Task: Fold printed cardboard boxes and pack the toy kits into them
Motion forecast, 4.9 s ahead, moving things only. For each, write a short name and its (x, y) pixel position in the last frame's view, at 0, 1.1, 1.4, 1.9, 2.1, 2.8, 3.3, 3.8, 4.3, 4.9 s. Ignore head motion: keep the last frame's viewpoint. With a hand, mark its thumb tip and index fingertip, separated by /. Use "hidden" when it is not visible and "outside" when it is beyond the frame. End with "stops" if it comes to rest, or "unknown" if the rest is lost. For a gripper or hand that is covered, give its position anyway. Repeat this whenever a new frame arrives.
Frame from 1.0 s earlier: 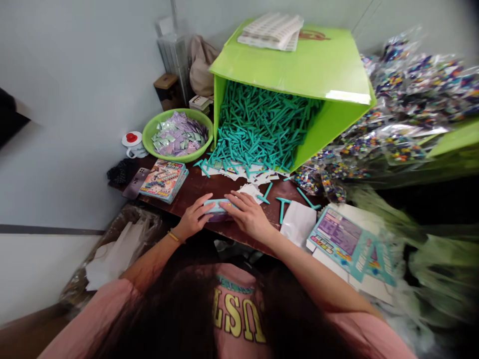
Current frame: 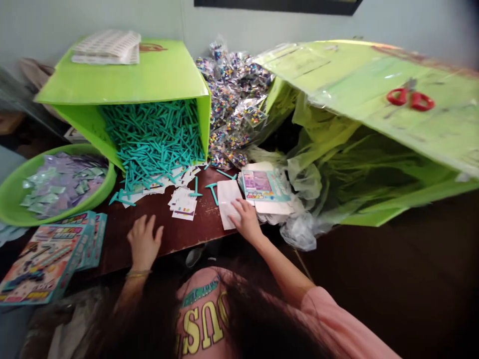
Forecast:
white paper strip: (230, 202) (174, 221) (152, 229) outside (32, 147) (60, 151) stops
printed teal toy box: (262, 187) (266, 186) (266, 186) (263, 184) (261, 183) (182, 215) (177, 264) (173, 267) (177, 262) (181, 262)
left hand: (158, 227)/(151, 216) (164, 225)/(172, 221) (142, 237)/(150, 231) outside/(14, 176) (95, 178)/(96, 173) (170, 220)/(156, 210) (143, 239)/(149, 245) (138, 250)/(138, 238) (136, 247)/(144, 241) (141, 251)/(147, 245)

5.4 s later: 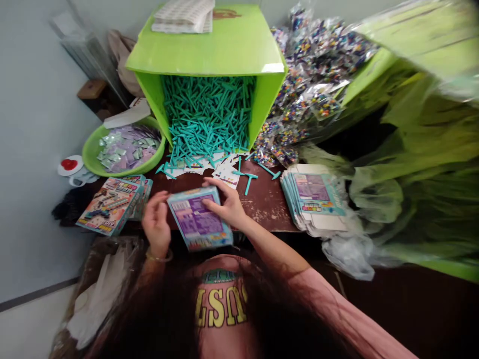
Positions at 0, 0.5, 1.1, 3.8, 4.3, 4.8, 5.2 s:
printed teal toy box: (198, 218) (188, 193) (186, 200) (152, 223) (158, 218) (165, 211) (172, 205)
white instruction card: hidden (231, 189) (253, 194) hidden hidden hidden hidden
handful of purple and green sachets: hidden hidden hidden (137, 158) (144, 133) (212, 157) (219, 168)
left hand: (159, 205)/(162, 200) (216, 203)/(202, 185) (211, 211)/(208, 195) (144, 240)/(147, 233) unknown
right hand: (199, 205)/(197, 183) (228, 205)/(228, 192) (260, 198)/(261, 200) (127, 163)/(132, 138) (139, 138)/(139, 134) (213, 159)/(209, 143) (209, 221)/(205, 210)

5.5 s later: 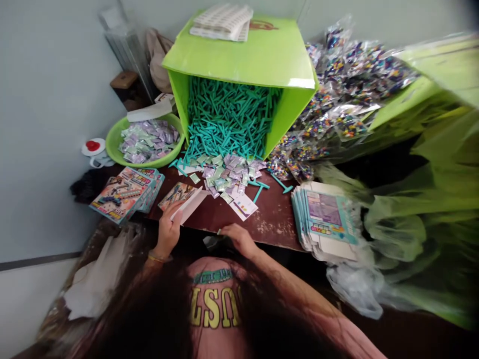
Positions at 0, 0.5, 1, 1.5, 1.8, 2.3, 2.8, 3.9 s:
printed teal toy box: (183, 202) (179, 198) (186, 196) (181, 200) (180, 205) (190, 219) (182, 201) (178, 189)
left hand: (180, 210)/(186, 205) (166, 203)/(167, 211) (178, 204)/(176, 205) (170, 207)/(170, 208) (169, 212)/(172, 208) (174, 222)/(181, 215) (164, 212)/(172, 202) (201, 206)/(199, 195)
right hand: (226, 233)/(216, 231) (242, 198)/(237, 192) (233, 264)/(231, 252) (249, 273)/(242, 272) (270, 265)/(268, 261) (204, 225)/(199, 223) (231, 233)/(225, 228) (308, 211)/(313, 207)

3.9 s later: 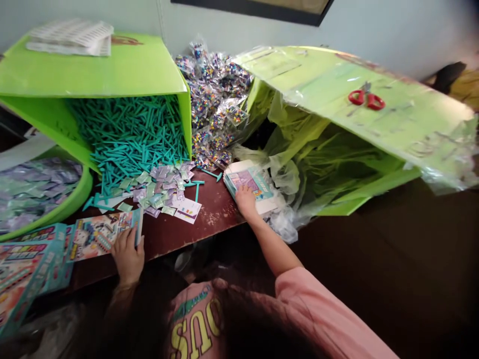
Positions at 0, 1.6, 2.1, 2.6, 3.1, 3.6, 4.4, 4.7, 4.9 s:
printed teal toy box: (105, 233) (116, 236) (116, 236) (116, 236) (116, 236) (116, 236) (116, 236) (116, 236) (110, 238)
clear bag of colourful pieces: hidden (180, 202) (187, 224) (178, 227) (169, 232) (174, 233) (177, 230) (175, 223) (194, 215)
teal T-shaped tool: hidden hidden (178, 232) (168, 224) (153, 230) (157, 228) (155, 227) (159, 224) (181, 208)
black plastic toy parts: hidden hidden hidden (223, 166) (166, 226) (168, 227) (170, 224) (171, 218) (191, 208)
right hand: (239, 191)/(241, 186) (183, 213)/(184, 207) unknown

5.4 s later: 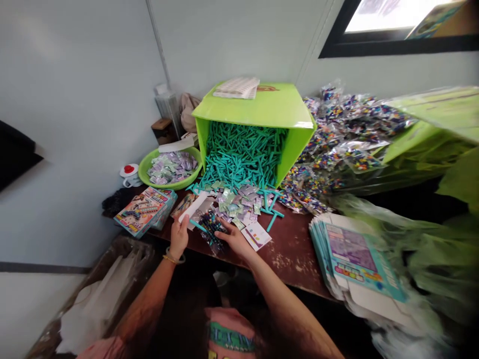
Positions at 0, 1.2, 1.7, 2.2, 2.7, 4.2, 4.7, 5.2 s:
printed teal toy box: (190, 206) (208, 215) (209, 219) (199, 219) (197, 220) (131, 210) (177, 210) (177, 210)
left hand: (187, 214)/(191, 211) (198, 215)/(203, 214) (193, 216)/(195, 204) (198, 210)/(201, 205) (196, 209)/(201, 199) (163, 219)/(158, 200) (201, 231)/(201, 218) (260, 235)/(262, 224)
right hand: (216, 231)/(215, 216) (216, 212)/(232, 191) unknown

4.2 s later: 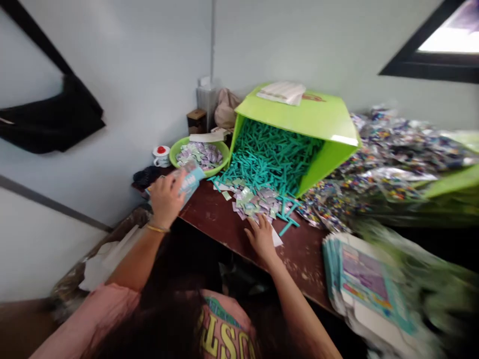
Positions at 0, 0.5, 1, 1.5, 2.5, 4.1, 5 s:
printed teal toy box: (183, 183) (222, 192) stops
printed teal toy box: (367, 281) (367, 281) (390, 285) (351, 263) (288, 258) (246, 261) (236, 209)
white instruction card: hidden (272, 242) hidden hidden hidden hidden (280, 223)
left hand: (196, 199)/(196, 182) (221, 221)/(223, 209) (275, 240)/(279, 230) (286, 258)/(288, 253) (269, 233)/(255, 205) unknown
right hand: (250, 227)/(251, 216) (280, 245)/(284, 235) (343, 286)/(359, 279) (310, 284)/(314, 275) (286, 260)/(280, 250) (241, 241)/(233, 234) (266, 231)/(269, 223)

